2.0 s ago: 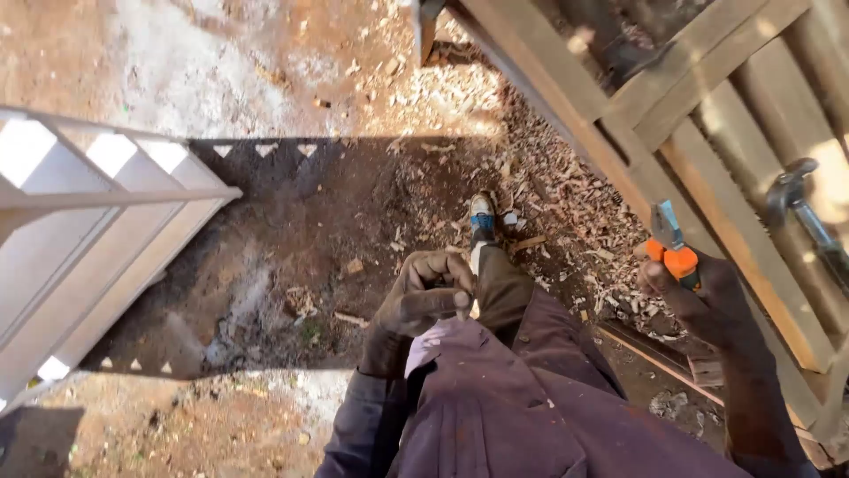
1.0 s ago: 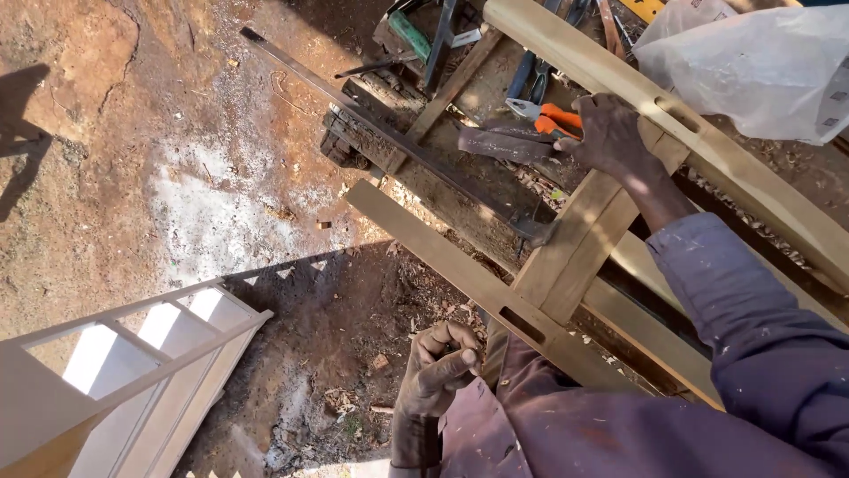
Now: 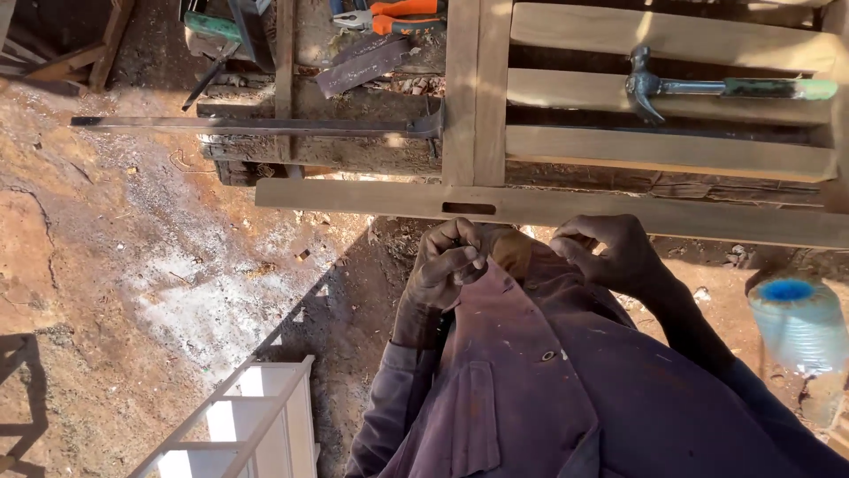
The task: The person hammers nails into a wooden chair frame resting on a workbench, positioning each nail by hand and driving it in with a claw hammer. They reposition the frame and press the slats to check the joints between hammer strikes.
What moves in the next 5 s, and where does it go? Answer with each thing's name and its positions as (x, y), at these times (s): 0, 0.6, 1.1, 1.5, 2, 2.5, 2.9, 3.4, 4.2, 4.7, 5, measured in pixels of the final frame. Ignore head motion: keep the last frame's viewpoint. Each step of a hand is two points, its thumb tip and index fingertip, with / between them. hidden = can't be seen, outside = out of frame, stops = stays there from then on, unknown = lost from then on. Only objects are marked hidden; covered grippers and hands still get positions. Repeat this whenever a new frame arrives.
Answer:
claw hammer with green grip: (710, 88) (710, 88) (708, 87) (705, 100) (710, 95) (680, 106) (664, 108) (652, 103) (582, 139) (585, 131) (580, 131)
left hand: (476, 254)/(477, 250) (505, 181)/(504, 181) (500, 118)/(502, 121) (517, 116)/(515, 114) (508, 120)/(515, 122) (510, 125)/(508, 122) (510, 124)/(504, 122) (515, 125)/(517, 123) (509, 131)/(509, 126) stops
right hand: (554, 243)/(554, 240) (698, 163)/(693, 167) (728, 98)/(735, 74) (719, 123)/(746, 103) (736, 130)/(732, 133) (704, 139)/(694, 145) (693, 141)/(680, 147) (682, 127)/(675, 153) (621, 148)/(623, 176) (625, 142)/(629, 165) (614, 144)/(623, 166)

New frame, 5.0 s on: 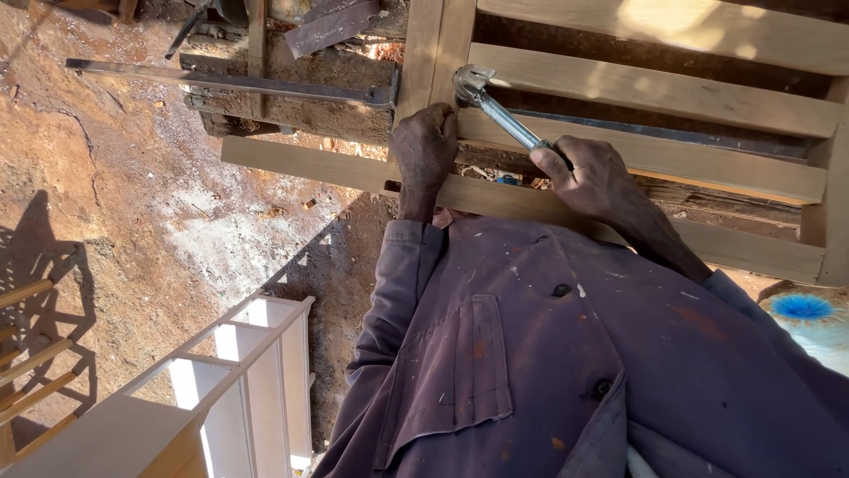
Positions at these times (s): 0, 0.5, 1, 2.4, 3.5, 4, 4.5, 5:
claw hammer with green grip: (515, 127) (528, 105) (523, 108) (531, 117) (567, 91) (498, 106) (520, 102) (533, 105)
handful of small nails: hidden hidden hidden (392, 85) (448, 118) (483, 128) (484, 139) (478, 150)
left hand: (452, 116)/(452, 113) (411, 92)/(423, 95) (415, 93)/(430, 99) (379, 102)/(392, 92) (439, 103)/(459, 67) (485, 102)/(496, 74) (452, 101)/(504, 94) (473, 103)/(514, 121)
right hand: (538, 147)/(554, 169) (551, 130)/(555, 176) (543, 139)/(550, 169) (521, 166)/(546, 183) (524, 141)/(530, 129) (489, 132)/(499, 137) (505, 139)/(515, 153) (522, 147)/(528, 154)

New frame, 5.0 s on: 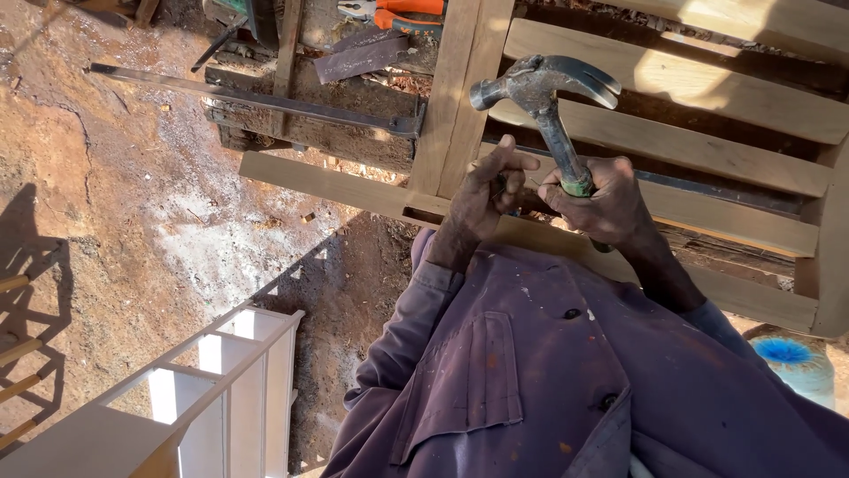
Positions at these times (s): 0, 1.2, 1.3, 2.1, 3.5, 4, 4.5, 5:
claw hammer with green grip: (561, 149) (527, 167) (529, 166) (569, 162) (533, 173) (534, 168) (537, 159) (542, 159)
left hand: (500, 141)/(536, 160) (510, 209)/(509, 209) (495, 196)/(497, 196) (473, 153)/(474, 149) (478, 155)/(478, 150) (477, 156)/(476, 150) (441, 143)/(450, 136) (445, 143)/(454, 137)
right hand: (548, 187)/(554, 194) (523, 215)/(532, 220) (522, 213)/(532, 219) (551, 201)/(561, 212) (548, 189)/(557, 204) (553, 190)/(567, 203) (548, 183)/(558, 193) (548, 188)/(559, 189)

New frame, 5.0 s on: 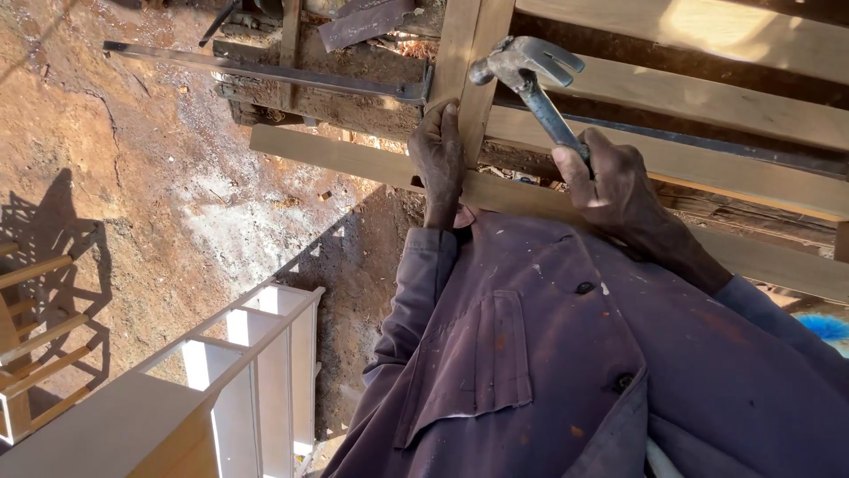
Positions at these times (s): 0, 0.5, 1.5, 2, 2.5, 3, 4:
claw hammer with green grip: (552, 121) (536, 133) (566, 116) (535, 108) (531, 111) (564, 105) (625, 87)
handful of small nails: hidden hidden (434, 142) (496, 144) (517, 158) hidden hidden
left hand: (449, 108)/(459, 101) (450, 106)/(461, 101) (427, 108)/(449, 97) (488, 125)/(519, 102) (527, 133)/(540, 126) (548, 139)/(557, 139) (498, 52)/(496, 55)
right hand: (557, 151)/(570, 153) (546, 160)/(575, 161) (557, 146)/(574, 182) (519, 137)/(533, 138) (532, 135)/(543, 144) (559, 140)/(567, 136) (596, 127)/(598, 144)

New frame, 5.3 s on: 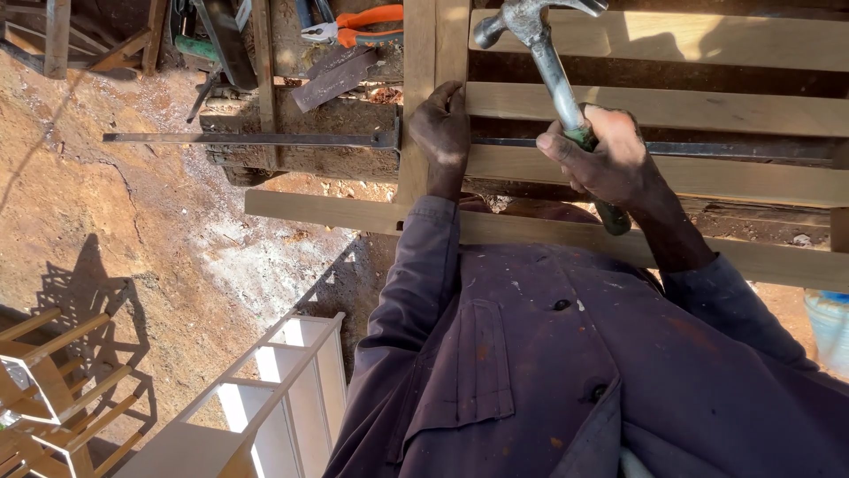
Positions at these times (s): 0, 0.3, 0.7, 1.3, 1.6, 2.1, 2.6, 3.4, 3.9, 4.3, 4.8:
claw hammer with green grip: (561, 96) (538, 110) (511, 110) (510, 99) (497, 102) (507, 103) (499, 105) (503, 123) (486, 138) (489, 136) (515, 133)
left hand: (457, 89)/(458, 84) (458, 89)/(458, 83) (457, 90)/(458, 82) (433, 93)/(440, 79) (433, 93)/(443, 79) (433, 90)/(443, 79) (434, 90)/(445, 81) (483, 139)/(494, 97) (490, 129)/(509, 94) (494, 128)/(512, 124) (471, 165)/(510, 163)
right hand: (539, 139)/(556, 152) (558, 138)/(575, 179) (520, 134)/(543, 155) (520, 135)/(535, 154) (510, 132)/(533, 153) (519, 138)/(541, 151) (515, 134)/(550, 155) (484, 148)/(490, 144) (503, 160)/(516, 158) (498, 175)/(511, 139) (540, 167)/(547, 148)

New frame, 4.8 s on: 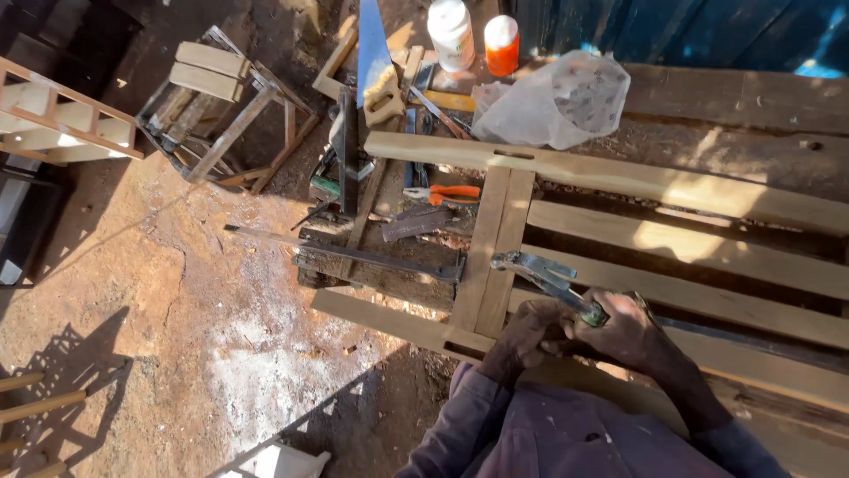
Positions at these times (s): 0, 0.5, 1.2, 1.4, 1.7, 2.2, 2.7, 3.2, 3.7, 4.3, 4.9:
claw hammer with green grip: (564, 292) (584, 294) (611, 287) (610, 290) (607, 287) (606, 288) (594, 282) (559, 281) (557, 285) (546, 280) (557, 287)
left hand: (531, 305)/(565, 310) (568, 332)/(575, 331) (507, 270)/(509, 270) (511, 263)/(512, 262) (509, 262)/(509, 258) (508, 260)/(510, 257) (510, 260)/(512, 256) (510, 260)/(513, 260) (509, 260)/(513, 259) (491, 251)/(497, 246) (489, 252)/(495, 249)
right hand: (583, 323)/(590, 309) (576, 329)/(578, 329) (593, 319)/(598, 330) (592, 321)/(598, 334) (591, 320)/(596, 334) (590, 319)/(597, 334) (591, 313)/(592, 317) (571, 305)/(582, 328) (570, 309)/(586, 328) (561, 298)/(579, 320) (568, 312)/(586, 322)

